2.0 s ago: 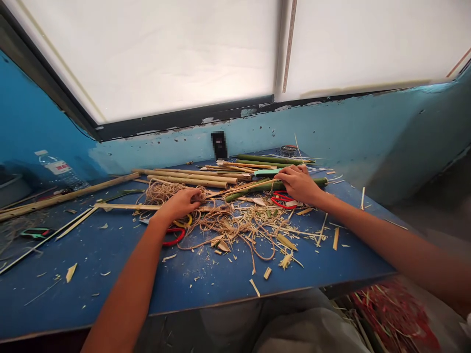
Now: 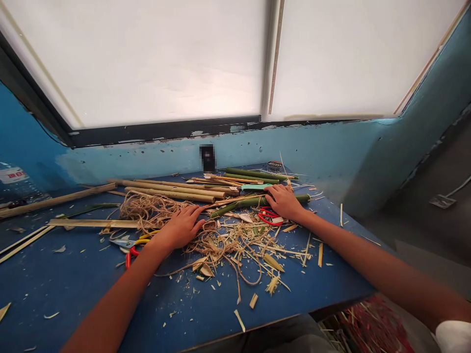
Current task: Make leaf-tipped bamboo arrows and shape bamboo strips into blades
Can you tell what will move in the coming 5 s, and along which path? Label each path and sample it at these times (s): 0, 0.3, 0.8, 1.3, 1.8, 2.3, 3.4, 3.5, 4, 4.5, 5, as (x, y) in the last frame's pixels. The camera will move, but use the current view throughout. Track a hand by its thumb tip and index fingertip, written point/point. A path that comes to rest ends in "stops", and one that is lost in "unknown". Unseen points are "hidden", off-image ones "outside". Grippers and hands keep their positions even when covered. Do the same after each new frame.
thin bamboo arrow shaft: hidden (256, 179) (265, 169) (267, 146) (237, 190) (246, 196) (253, 203) (251, 202) (254, 197) (249, 199) (248, 199)
green leaf arrow tip: hidden hidden hidden (219, 135) (151, 192) hidden hidden hidden (197, 216) stops
left hand: (204, 219)/(206, 207) (204, 219)/(207, 207) (203, 221)/(207, 209) (203, 217)/(207, 205) (183, 197)/(192, 185) (176, 193)/(194, 188) (209, 214)/(209, 205) (205, 211)/(206, 202) (160, 185)/(163, 187) (206, 211)/(205, 187) (182, 198)/(183, 197)
right hand: (264, 198)/(264, 191) (282, 174)/(284, 169) (290, 172)/(291, 169) (301, 156)/(305, 158) (295, 189)/(296, 188) (293, 196)/(300, 197) (295, 199)/(300, 206) (294, 199)/(301, 207) (299, 194)/(305, 201) (293, 199)/(295, 204) (296, 198)/(297, 202)

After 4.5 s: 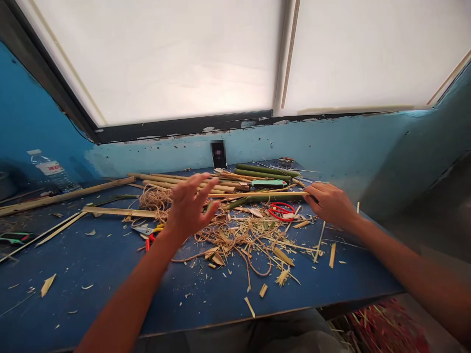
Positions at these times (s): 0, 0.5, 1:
thin bamboo arrow shaft: (259, 194) (258, 194) (247, 211)
left hand: (218, 203)/(217, 180) (195, 190)/(196, 189) (238, 215)/(238, 218)
right hand: (305, 195)/(307, 200) (307, 194)/(309, 199) (297, 205)/(300, 209)

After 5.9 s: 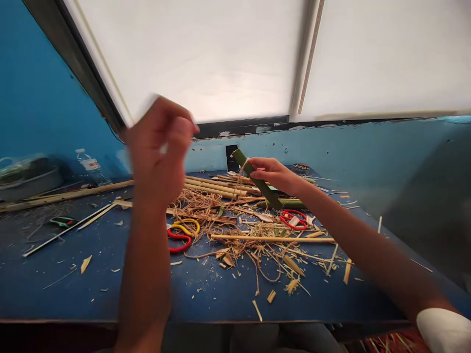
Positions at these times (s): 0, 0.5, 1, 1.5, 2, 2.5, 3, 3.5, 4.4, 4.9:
flat green-backed bamboo strip: (256, 178) (274, 163) (243, 179) (227, 160) (232, 140) (262, 157) (246, 150) (262, 149) (257, 178) (263, 178)
mint green utility knife: hidden (281, 188) (276, 188) (272, 187) (285, 162) (322, 142) (287, 162) (282, 165) (283, 154) (286, 150)
left hand: (202, 134)/(208, 135) (245, 183)/(245, 182) (248, 152)/(251, 170) (242, 140)/(241, 149) (240, 139)/(238, 153) (269, 161)/(265, 178) (274, 180)/(259, 169) (294, 179)/(279, 172) (296, 150)/(265, 175) (303, 152)/(276, 160)
right hand: (250, 175)/(244, 174) (283, 170)/(270, 165) (248, 182)/(233, 162) (271, 190)/(269, 185) (274, 155)/(269, 157) (283, 154)/(276, 155) (271, 162)/(288, 163) (270, 162)/(284, 166) (281, 151)/(290, 152) (277, 149)/(290, 148)

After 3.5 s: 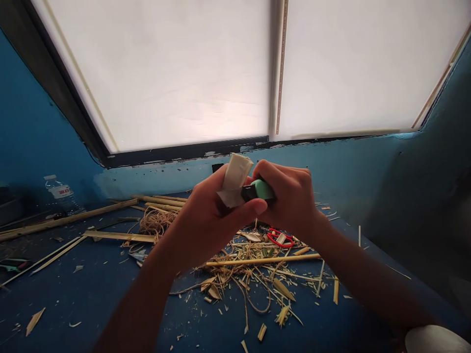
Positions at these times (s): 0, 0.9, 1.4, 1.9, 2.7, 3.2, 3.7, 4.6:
flat green-backed bamboo strip: (234, 179) (235, 203) (241, 203) (238, 209) (238, 195) (239, 176) (234, 199) (234, 197)
mint green utility knife: (258, 190) (260, 177) (263, 174) (261, 171) (266, 176) (266, 176) (258, 173) (272, 172)
left hand: (265, 206)/(251, 200) (267, 177)/(244, 200) (273, 179)/(252, 185) (264, 173)/(248, 189) (271, 181)/(255, 185) (267, 179)/(247, 195) (257, 172)/(241, 192) (249, 182)/(245, 197)
right hand: (245, 188)/(259, 191) (259, 175)/(267, 175) (255, 172)/(266, 171) (262, 173)/(268, 173) (261, 181)/(269, 178) (258, 170)/(267, 174) (257, 167)/(261, 169) (261, 176)/(273, 178)

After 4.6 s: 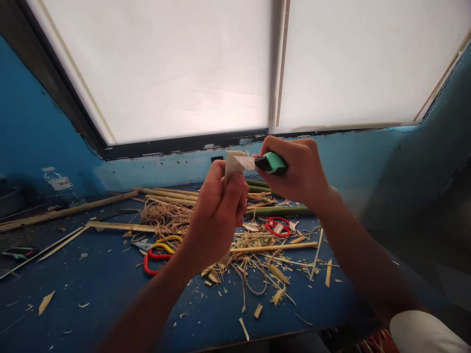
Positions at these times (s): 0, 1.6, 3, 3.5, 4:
flat green-backed bamboo strip: (232, 186) (234, 213) (232, 254) (234, 250) (236, 246)
mint green utility knife: (269, 163) (260, 145) (272, 242) (263, 237) (264, 237)
left hand: (246, 171)/(242, 186) (251, 171)/(237, 188) (238, 249)/(233, 236) unknown
right hand: (258, 167)/(271, 168) (245, 153)/(250, 155) (276, 244)/(267, 229) (269, 237)/(258, 232) (271, 242)/(253, 232)

